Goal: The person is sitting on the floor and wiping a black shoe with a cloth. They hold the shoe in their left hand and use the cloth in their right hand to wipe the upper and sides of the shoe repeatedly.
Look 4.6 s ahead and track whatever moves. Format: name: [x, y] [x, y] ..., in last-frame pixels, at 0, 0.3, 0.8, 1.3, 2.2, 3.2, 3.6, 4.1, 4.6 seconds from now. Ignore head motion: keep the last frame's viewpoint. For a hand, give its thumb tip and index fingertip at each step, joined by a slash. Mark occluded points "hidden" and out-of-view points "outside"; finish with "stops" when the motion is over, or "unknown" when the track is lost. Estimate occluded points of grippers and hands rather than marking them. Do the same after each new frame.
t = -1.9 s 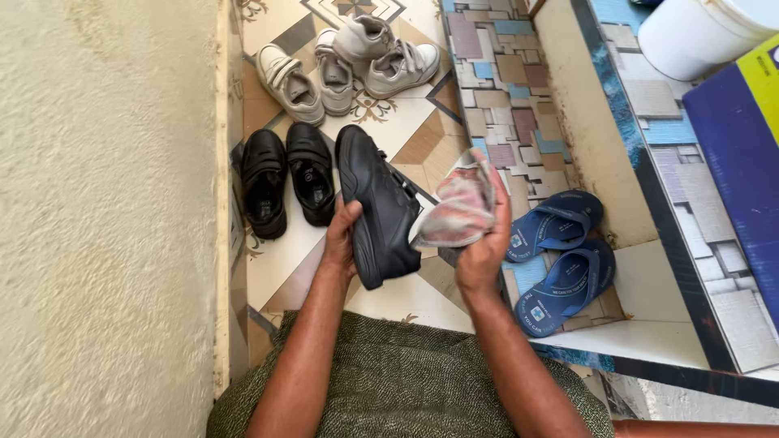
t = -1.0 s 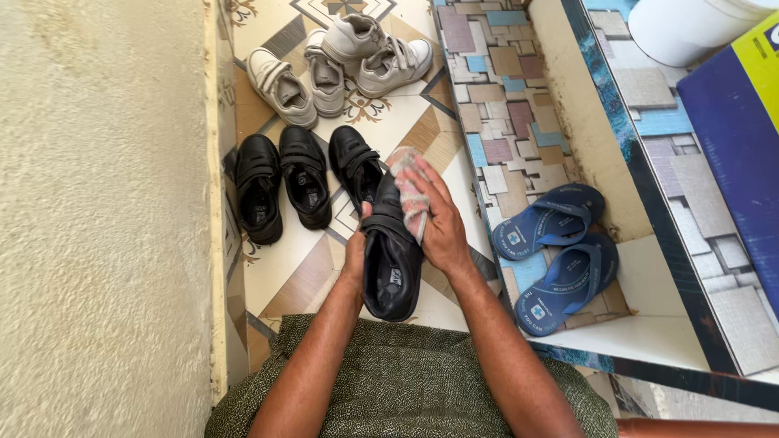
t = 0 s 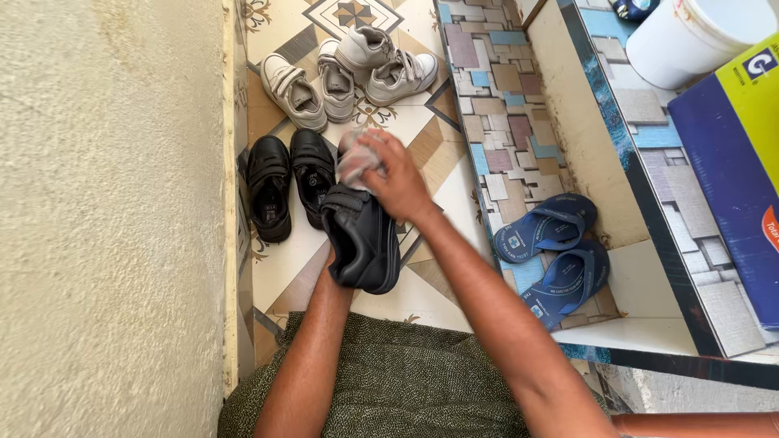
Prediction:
black strap shoe: [362, 225] [348, 218] [357, 216] [361, 232] [368, 215] [365, 224] [381, 235] [325, 208] [360, 211]
grey and pink cloth: [357, 162] [361, 189] [418, 153] [372, 185] hidden [433, 214] [403, 210] [415, 251] [374, 183]
left hand: [328, 187]/[368, 185] [317, 189]/[354, 183] [313, 188]/[349, 179] [329, 197]/[362, 191] [336, 190]/[370, 189] [337, 190]/[368, 193] [351, 200]/[382, 207] [296, 182]/[335, 184] [347, 190]/[338, 198]
right hand: [377, 158]/[369, 125] [383, 218]/[367, 196] [424, 166]/[422, 148] [388, 211]/[373, 192] unknown

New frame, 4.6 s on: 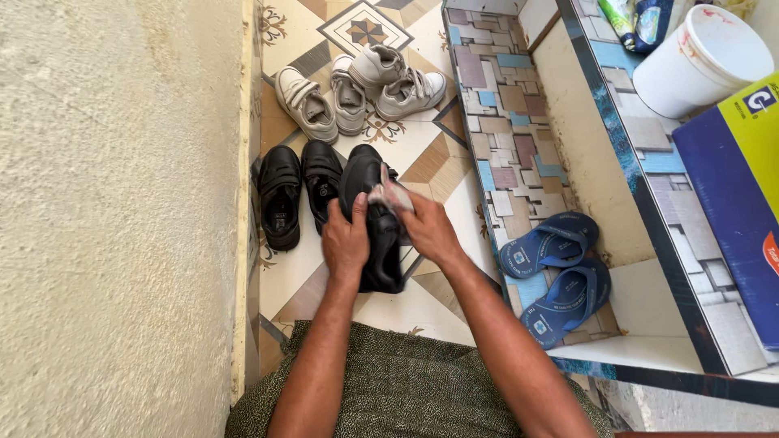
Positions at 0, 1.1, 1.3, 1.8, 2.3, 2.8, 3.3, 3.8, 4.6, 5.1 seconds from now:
black strap shoe: [375, 219] [350, 202] [353, 212] [363, 237] [353, 214] [364, 235] [337, 210] [328, 206] [387, 211] [397, 217]
grey and pink cloth: [391, 192] [371, 208] [389, 242] [331, 193] [410, 252] [344, 184] [434, 255] [340, 202] [439, 225] [411, 215]
left hand: [364, 199]/[353, 206] [310, 203]/[347, 192] [307, 201]/[324, 183] [317, 208]/[341, 187] [304, 201]/[318, 182] [328, 200]/[332, 176] [276, 205]/[305, 179] [287, 204]/[325, 178] [380, 216]/[381, 193] [394, 215]/[379, 187]
right hand: [399, 202]/[395, 186] [368, 244]/[348, 227] [394, 246]/[381, 225] [344, 210]/[330, 181] [409, 256]/[405, 236] [350, 207]/[337, 176] [440, 258]/[428, 235] [351, 232]/[335, 202] [429, 236]/[449, 216] [408, 246]/[417, 199]

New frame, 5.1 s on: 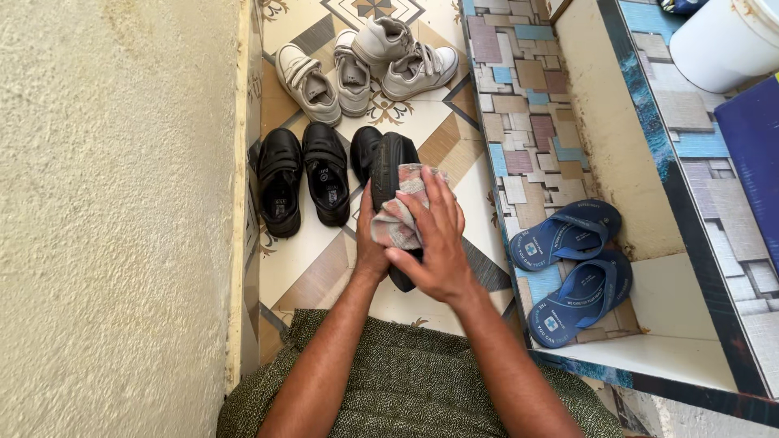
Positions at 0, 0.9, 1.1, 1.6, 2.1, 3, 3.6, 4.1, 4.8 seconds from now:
black strap shoe: [396, 207] [369, 209] [349, 198] [377, 205] [359, 191] [336, 190] [373, 212] [360, 196] [390, 225]
grey and pink cloth: [407, 207] [361, 163] [359, 196] [422, 197] [332, 213] [348, 208] [390, 157] [387, 239] [421, 210]
left hand: [390, 204]/[378, 173] [348, 197]/[348, 167] [338, 194]/[342, 172] [350, 197]/[348, 161] [319, 191]/[344, 173] [300, 190]/[311, 174] [345, 201]/[337, 158] [322, 193]/[338, 165] [369, 213]/[404, 198]
right hand: [404, 240]/[413, 190] [375, 181]/[369, 149] [368, 217]/[355, 193] [429, 203]/[436, 150] [333, 250]/[321, 241] [351, 234]/[338, 223] [395, 164]/[404, 137] [378, 270]/[364, 248] [419, 238]/[418, 207]

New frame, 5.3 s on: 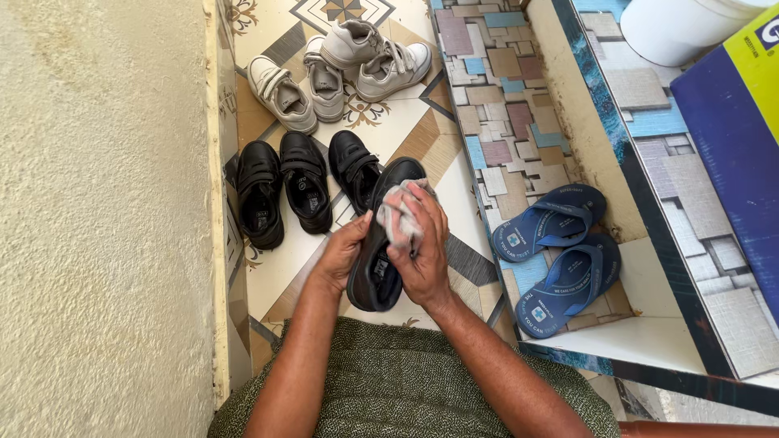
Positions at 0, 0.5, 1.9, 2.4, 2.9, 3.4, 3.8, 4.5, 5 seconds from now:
black strap shoe: [385, 237] [358, 216] [365, 216] [355, 202] [332, 199] [338, 218] [322, 197] [366, 202] [377, 206]
grey and pink cloth: [403, 211] [377, 218] [382, 190] [403, 194] [383, 231] [336, 166] [351, 239] [377, 175] [383, 148]
left hand: [365, 211]/[391, 212] [334, 208]/[360, 203] [336, 204]/[368, 192] [322, 201]/[339, 188] [290, 198]/[330, 176] [284, 199]/[334, 177] [281, 199]/[322, 176] [390, 223]/[336, 171] [401, 230]/[344, 174]
right hand: [393, 244]/[409, 197] [378, 237]/[376, 223] [384, 218]/[376, 183] [397, 209]/[398, 182] [402, 229]/[382, 215] [357, 181]/[337, 153] [354, 260]/[356, 237] [380, 199]/[368, 176] [385, 177]/[387, 142]

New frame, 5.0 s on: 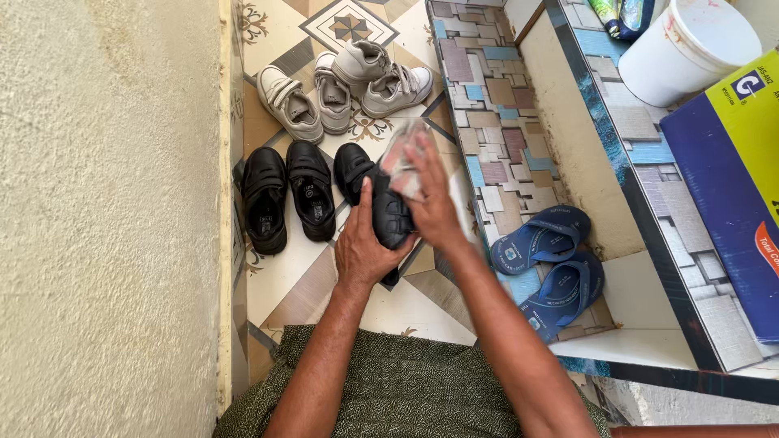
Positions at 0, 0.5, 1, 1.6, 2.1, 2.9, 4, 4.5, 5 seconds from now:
black strap shoe: [391, 213] [378, 221] [385, 228] [368, 214] [338, 218] [409, 208] [377, 223] [363, 223] [356, 214]
grey and pink cloth: [405, 158] [372, 175] [396, 165] [432, 179] [351, 201] [469, 221] [401, 178] [380, 180] [380, 193]
left hand: [412, 236]/[362, 181] [402, 236]/[361, 200] [380, 219]/[382, 206] [346, 203]/[366, 196] [313, 214]/[340, 197] [294, 208]/[339, 203] [364, 221]/[378, 214] [350, 214]/[372, 204] [346, 216]/[365, 201]
right hand: [406, 185]/[408, 152] [371, 189]/[362, 174] [405, 177]/[397, 158] [433, 179]/[442, 158] [371, 233]/[354, 203] [453, 215]/[465, 186] [392, 184]/[395, 155] [385, 211]/[383, 176] [377, 204]/[382, 168]

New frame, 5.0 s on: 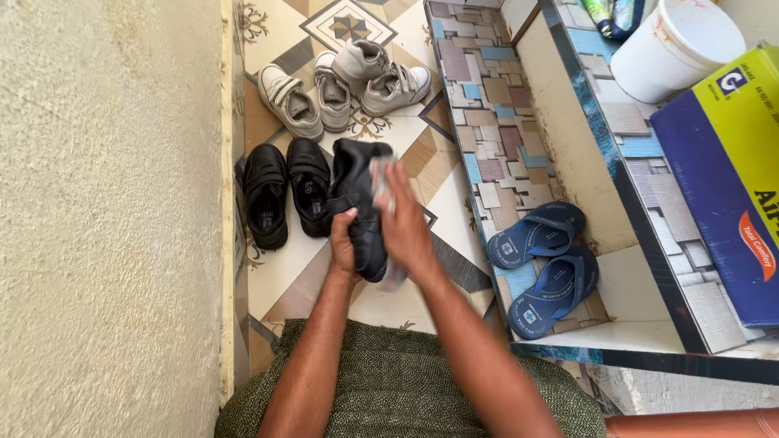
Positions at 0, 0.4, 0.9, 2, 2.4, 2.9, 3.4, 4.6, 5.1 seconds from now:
black strap shoe: [360, 209] [366, 212] [366, 212] [365, 213] [370, 214] [343, 204] [371, 214] [383, 198] [383, 176]
grey and pink cloth: [385, 189] [378, 160] [400, 170] [400, 175] [388, 146] [371, 212] [402, 210] [445, 171] [431, 217]
left hand: [351, 211]/[369, 197] [355, 211]/[374, 204] [361, 209]/[376, 198] [354, 212]/[375, 198] [357, 213]/[376, 202] [330, 210]/[361, 199] [360, 215]/[375, 204] [399, 225]/[376, 184] [405, 221]/[339, 170]
right hand: [382, 199]/[387, 164] [385, 174]/[383, 145] [370, 200]/[375, 168] [372, 187]/[372, 153] [381, 153]/[401, 117] [345, 255]/[358, 215] [383, 139]/[384, 125] [441, 205]/[441, 182] [453, 206]/[443, 194]

